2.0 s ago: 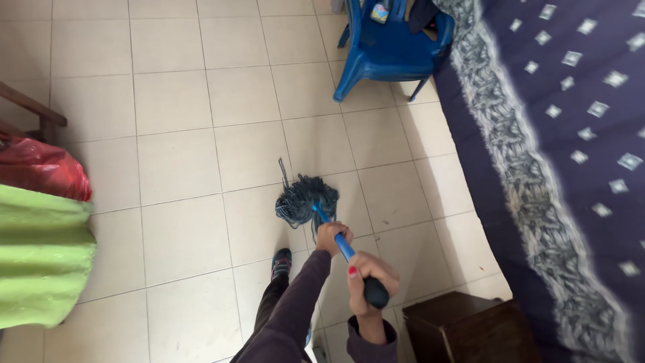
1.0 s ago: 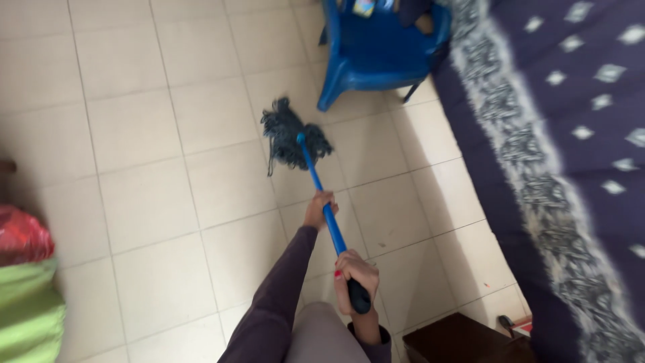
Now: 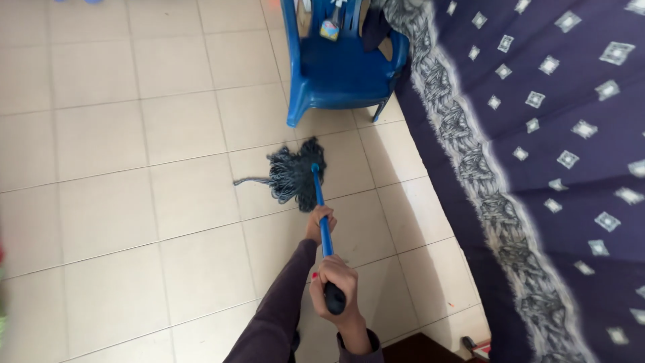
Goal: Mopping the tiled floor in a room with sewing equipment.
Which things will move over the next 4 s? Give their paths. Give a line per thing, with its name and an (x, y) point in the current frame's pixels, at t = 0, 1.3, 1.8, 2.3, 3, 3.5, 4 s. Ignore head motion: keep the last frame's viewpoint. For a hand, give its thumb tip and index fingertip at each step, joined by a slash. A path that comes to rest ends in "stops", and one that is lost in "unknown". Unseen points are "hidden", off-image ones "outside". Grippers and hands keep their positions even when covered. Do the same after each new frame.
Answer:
string mop with blue handle: (319, 194) (347, 201) (347, 242) (369, 137) (378, 105) (417, 179) (471, 246)
left hand: (333, 219)/(325, 221) (366, 225)/(360, 228) (366, 259)/(358, 260) (376, 186)/(371, 184) (377, 153)/(372, 150) (408, 217)/(404, 212) (444, 280)/(442, 274)
right hand: (315, 276)/(330, 285) (389, 277)/(406, 281) (393, 320)/(397, 338) (389, 188)/(397, 200) (394, 142)/(402, 143) (441, 229)/(450, 232) (506, 323)/(521, 332)

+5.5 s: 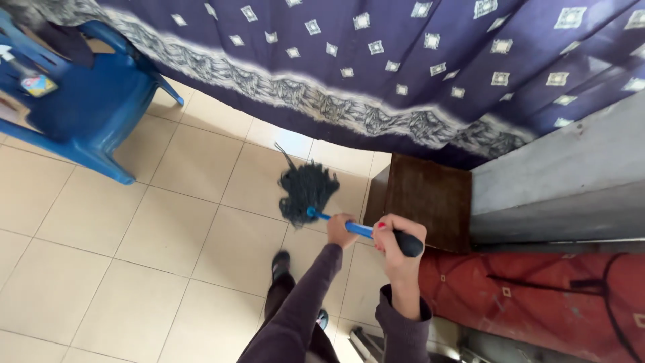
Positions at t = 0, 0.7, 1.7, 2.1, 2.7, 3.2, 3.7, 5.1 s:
string mop with blue handle: (324, 216) (325, 160) (333, 270) (334, 287) (358, 183) (346, 218) (296, 321) (299, 210)
left hand: (356, 226)/(353, 227) (347, 188)/(339, 192) (367, 268)/(359, 274) (367, 279)/(359, 284) (367, 218)/(363, 217) (366, 243)/(358, 243) (345, 294)/(340, 300) (336, 226)/(327, 227)
right hand: (380, 226)/(383, 240) (335, 199)/(341, 217) (385, 326)/(384, 343) (395, 360)/outside (359, 258)/(360, 274) (370, 293)/(375, 309) outside (341, 258)/(345, 277)

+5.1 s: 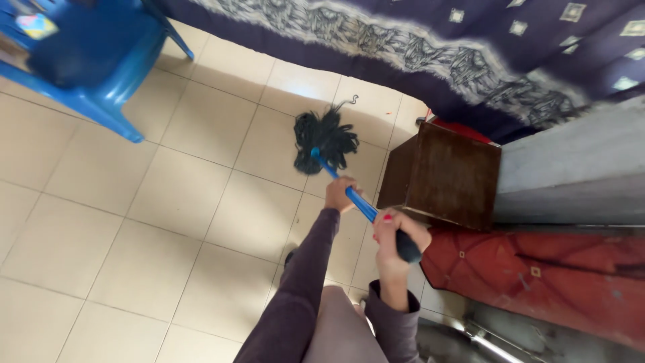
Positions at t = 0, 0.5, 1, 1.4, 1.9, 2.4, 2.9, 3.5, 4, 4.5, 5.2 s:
string mop with blue handle: (330, 170) (288, 284) (300, 194) (304, 115) (299, 146) (292, 263) (297, 219) (300, 96) (300, 129) (298, 250) (263, 237)
left hand: (362, 192)/(353, 193) (347, 254)/(341, 260) (341, 209)/(338, 209) (336, 155)/(331, 156) (337, 173)/(330, 176) (345, 238)/(339, 246) (339, 219)/(332, 225) (334, 139)/(328, 141) (340, 160)/(334, 164) (345, 225)/(340, 233) (313, 222)/(311, 226)
right hand: (385, 217)/(389, 237) (406, 314)/(402, 341) (391, 319)/(368, 300) (363, 204)/(351, 211) (363, 227)/(353, 231) (446, 326)/(417, 326) (389, 327)/(374, 321) (352, 171)/(346, 186) (387, 195)/(371, 208) (431, 299)/(411, 306) outside/(349, 345)

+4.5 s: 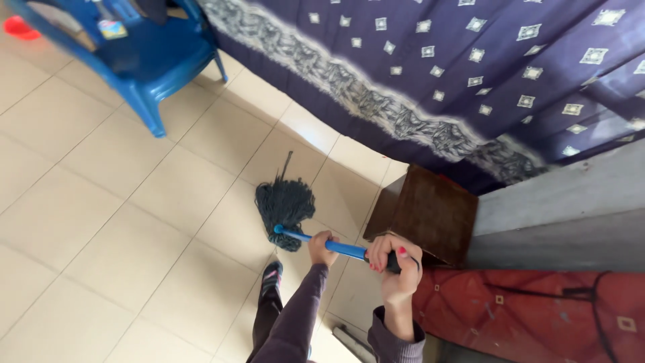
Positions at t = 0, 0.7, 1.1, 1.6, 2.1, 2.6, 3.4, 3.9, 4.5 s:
string mop with blue handle: (298, 236) (274, 216) (266, 150) (260, 125) (274, 199) (280, 307) (316, 182) (324, 165) (303, 287)
left hand: (335, 236)/(329, 242) (309, 226)/(307, 229) (303, 178)/(298, 181) (289, 160)/(285, 162) (308, 217)/(303, 220) (330, 280)/(323, 288) (341, 210)/(335, 214) (339, 202)/(334, 202) (342, 289)/(333, 294)
right hand: (400, 251)/(385, 266) (340, 284)/(337, 282) (334, 189)/(331, 198) (302, 173)/(306, 187) (335, 254)/(330, 262) (399, 313)/(384, 328) (376, 237)/(363, 250) (332, 229)/(332, 238) outside

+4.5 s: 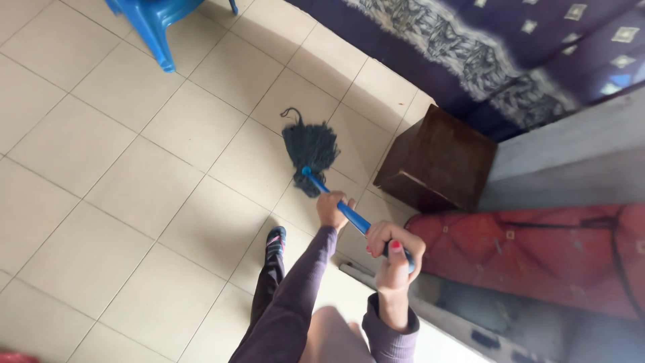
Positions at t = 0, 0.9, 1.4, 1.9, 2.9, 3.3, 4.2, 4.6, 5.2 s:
string mop with blue handle: (317, 184) (350, 193) (377, 136) (387, 136) (373, 275) (394, 209) (364, 190) (314, 280) (306, 151)
left hand: (353, 201)/(344, 206) (375, 210)/(369, 216) (392, 178)/(384, 181) (392, 179)/(386, 182) (375, 266)/(369, 274) (388, 227)/(382, 230) (389, 212)/(383, 215) (355, 261)/(351, 266) (328, 183)/(322, 186)
right hand: (394, 244)/(378, 253) (467, 258)/(440, 268) (465, 197)/(440, 206) (467, 198)/(437, 208) outside (444, 320)/(427, 314) (471, 283)/(447, 280) outside (336, 254)/(338, 261)

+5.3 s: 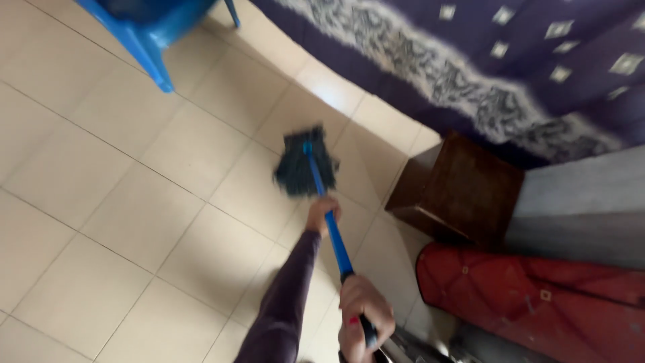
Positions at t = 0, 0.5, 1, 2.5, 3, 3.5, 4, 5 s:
string mop with blue handle: (316, 178) (321, 162) (325, 339) (194, 278) outside outside outside outside
left hand: (334, 201)/(332, 208) (342, 201)/(334, 199) (362, 306)/(352, 313) (260, 255)/(256, 264) outside outside (335, 348)/(330, 362) outside
right hand: (350, 315)/(346, 319) (344, 281)/(347, 287) outside outside outside outside outside outside

